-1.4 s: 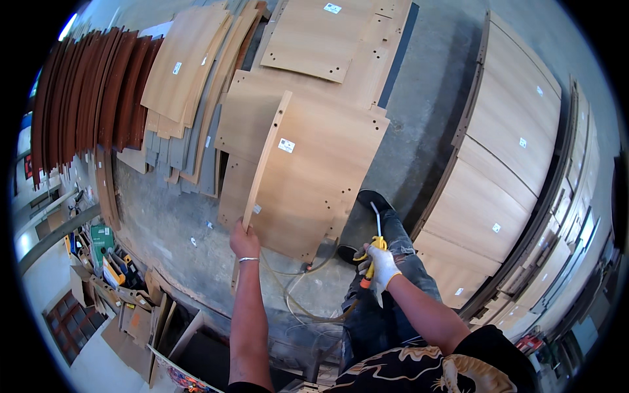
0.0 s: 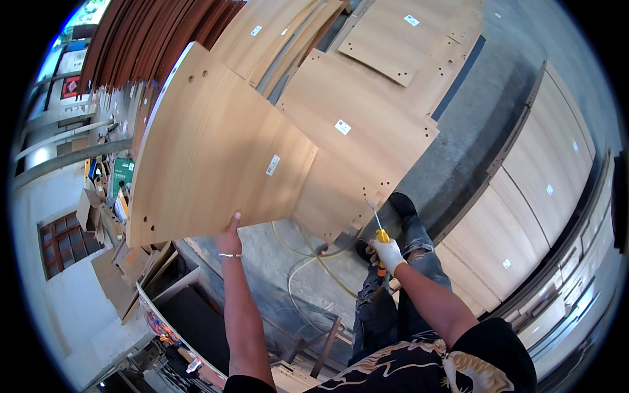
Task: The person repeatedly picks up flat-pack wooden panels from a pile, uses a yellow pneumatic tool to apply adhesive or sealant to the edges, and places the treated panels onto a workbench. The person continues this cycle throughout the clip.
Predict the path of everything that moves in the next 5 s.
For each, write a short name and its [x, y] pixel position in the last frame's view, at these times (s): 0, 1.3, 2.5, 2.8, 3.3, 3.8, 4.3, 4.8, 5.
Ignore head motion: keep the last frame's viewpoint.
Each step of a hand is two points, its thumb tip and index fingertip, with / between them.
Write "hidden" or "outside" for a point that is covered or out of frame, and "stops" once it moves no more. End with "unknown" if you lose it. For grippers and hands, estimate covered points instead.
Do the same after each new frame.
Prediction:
light wooden panel with white label: [218, 152] [212, 135] [287, 81] [283, 164] [260, 211] [252, 221] [241, 227] [255, 232] [270, 218]
yellow pneumatic air gun with hose: [381, 237] [337, 190] [373, 195] [380, 204] [367, 220] [328, 207] [313, 211] [312, 195] [330, 203]
left hand: [239, 214]/[228, 207] [240, 191]/[230, 181] [273, 136]/[268, 130] [258, 175]/[250, 162] [257, 187]/[255, 178] [243, 193]/[240, 184] [231, 195]/[231, 186] [242, 211]/[240, 206] [256, 236]/[253, 233]
right hand: [373, 240]/[372, 244] [328, 197]/[329, 203] [362, 203]/[362, 210] [370, 211]/[368, 219] [360, 229]/[360, 233] [324, 214]/[329, 221] [310, 218]/[314, 223] [309, 205]/[312, 210] [326, 213]/[331, 218]

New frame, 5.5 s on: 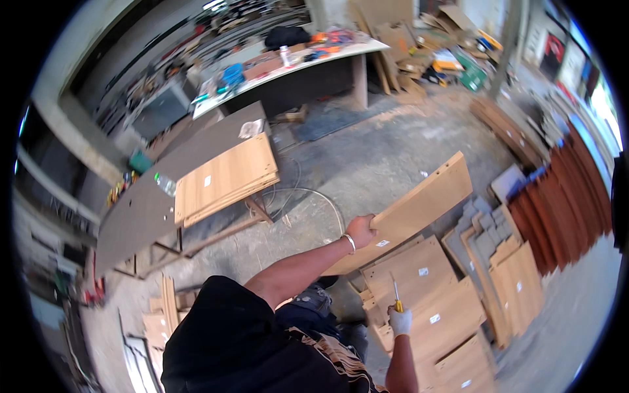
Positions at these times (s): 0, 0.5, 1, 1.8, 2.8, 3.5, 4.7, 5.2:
light wooden panel with white label: [398, 221] [290, 175] [227, 177] [231, 183] hidden hidden hidden hidden
light wooden panel with white label: [462, 373] [462, 373] [462, 373] [462, 373] [462, 373] [459, 368] [422, 327] [428, 337]
yellow pneumatic air gun with hose: [399, 308] [438, 320] [421, 293] [404, 313] [364, 386] [381, 385] [400, 368] [390, 370]
left hand: [374, 229]/[372, 221] [268, 179]/[266, 179] [212, 189]/[212, 190] [225, 207]/[227, 218] [413, 344]/[410, 344] [429, 334]/[424, 333] [370, 309]/[384, 305] [411, 351]/[422, 351]
right hand: [391, 309]/[391, 310] [441, 309]/[432, 316] [422, 282]/[415, 291] [408, 303]/[405, 307] [368, 381]/[367, 377] [385, 378]/[384, 374] [398, 361]/[395, 362] [390, 363]/[387, 362]

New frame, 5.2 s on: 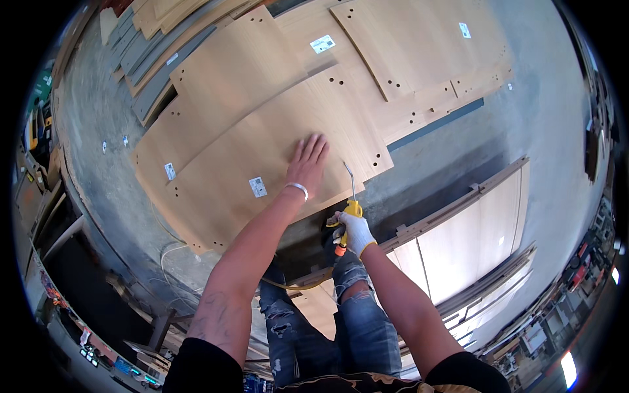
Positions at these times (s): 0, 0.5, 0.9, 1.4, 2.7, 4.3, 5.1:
light wooden panel with white label: [275, 162] [299, 147] [293, 147] [296, 148] [299, 150] [291, 153] [292, 158]
yellow pneumatic air gun with hose: [353, 210] [351, 208] [348, 210] [343, 211] [351, 206] [341, 216] [341, 205]
left hand: [319, 167]/[324, 143] [323, 145]/[331, 128] [321, 146]/[327, 132] [325, 141]/[332, 128] [329, 137]/[332, 130] [327, 135]/[330, 132] [328, 130]/[329, 126]
right hand: [339, 213]/[335, 216] [338, 213]/[334, 216] [336, 216]/[331, 219] [330, 216]/[326, 219] [336, 209]/[333, 211] [326, 218]/[325, 219] [326, 202]/[323, 204]

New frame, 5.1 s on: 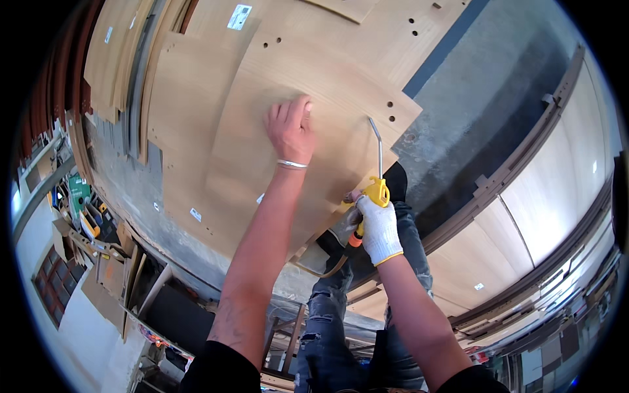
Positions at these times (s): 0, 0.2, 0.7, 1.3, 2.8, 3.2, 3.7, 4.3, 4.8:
yellow pneumatic air gun with hose: [376, 192] [369, 198] [368, 202] [363, 200] [349, 196] [352, 194] [354, 194] stops
left hand: [312, 103]/[311, 98] [310, 103]/[310, 99] [311, 100]/[308, 94] [310, 101]/[310, 94] [301, 99]/[300, 95] [300, 98]/[299, 98] [295, 98]/[295, 96] [300, 99]/[298, 94] [295, 97]/[294, 96]
right hand: [354, 194]/[352, 197] [348, 198]/[348, 204] [346, 204]/[348, 207] [343, 205]/[344, 205] [332, 201]/[332, 202] [334, 198]/[334, 200] [336, 199]/[336, 199] stops

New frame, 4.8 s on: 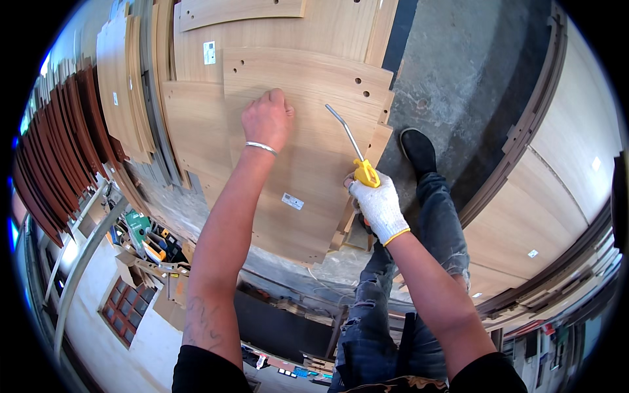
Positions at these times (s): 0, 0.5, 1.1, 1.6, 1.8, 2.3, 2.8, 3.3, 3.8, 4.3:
light wooden panel with white label: [298, 157] [298, 157] [298, 157] [298, 157] [298, 157] [298, 157] [298, 157] [298, 157] [298, 157] [300, 170]
yellow pneumatic air gun with hose: [366, 174] [369, 173] [368, 171] [368, 170] [369, 170] [372, 171] [370, 173] [377, 171] [388, 176] [412, 224]
left hand: [283, 103]/[281, 103] [282, 105]/[278, 103] [283, 107]/[280, 102] [284, 104]/[282, 100] [284, 105]/[280, 102] [286, 109]/[281, 104] [287, 102]/[283, 102] [323, 158]/[319, 147] [355, 212]/[326, 186] [348, 217]/[311, 196]
right hand: [349, 182]/[351, 184] [350, 179]/[353, 182] [350, 179]/[352, 180] [349, 177]/[352, 180] [351, 176]/[352, 178] [354, 179]/[354, 180] [352, 182]/[353, 182] [359, 180]/[360, 180] [366, 186]/[367, 191] [397, 223]/[395, 223]

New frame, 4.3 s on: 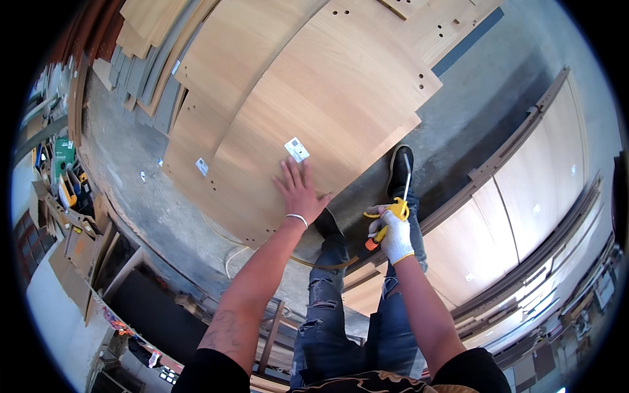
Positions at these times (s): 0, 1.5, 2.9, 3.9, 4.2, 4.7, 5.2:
light wooden panel with white label: [310, 128] [227, 135] [236, 131] [269, 188] [272, 189] [282, 212] [299, 223]
yellow pneumatic air gun with hose: [398, 210] [375, 250] [330, 241] [349, 207] [358, 210] [359, 230] [376, 246]
left hand: [328, 195]/[303, 160] [199, 180]/[193, 164] [218, 190]/[209, 175] [305, 231]/[287, 204] [266, 242]/[257, 230] [267, 267]/[263, 270] [255, 232]/[249, 230]
right hand: [384, 207]/[381, 207] [359, 249]/[354, 247] [315, 247]/[312, 248] [320, 204]/[328, 197] [329, 213]/[335, 206] [333, 233]/[339, 222] [354, 248]/[362, 232]

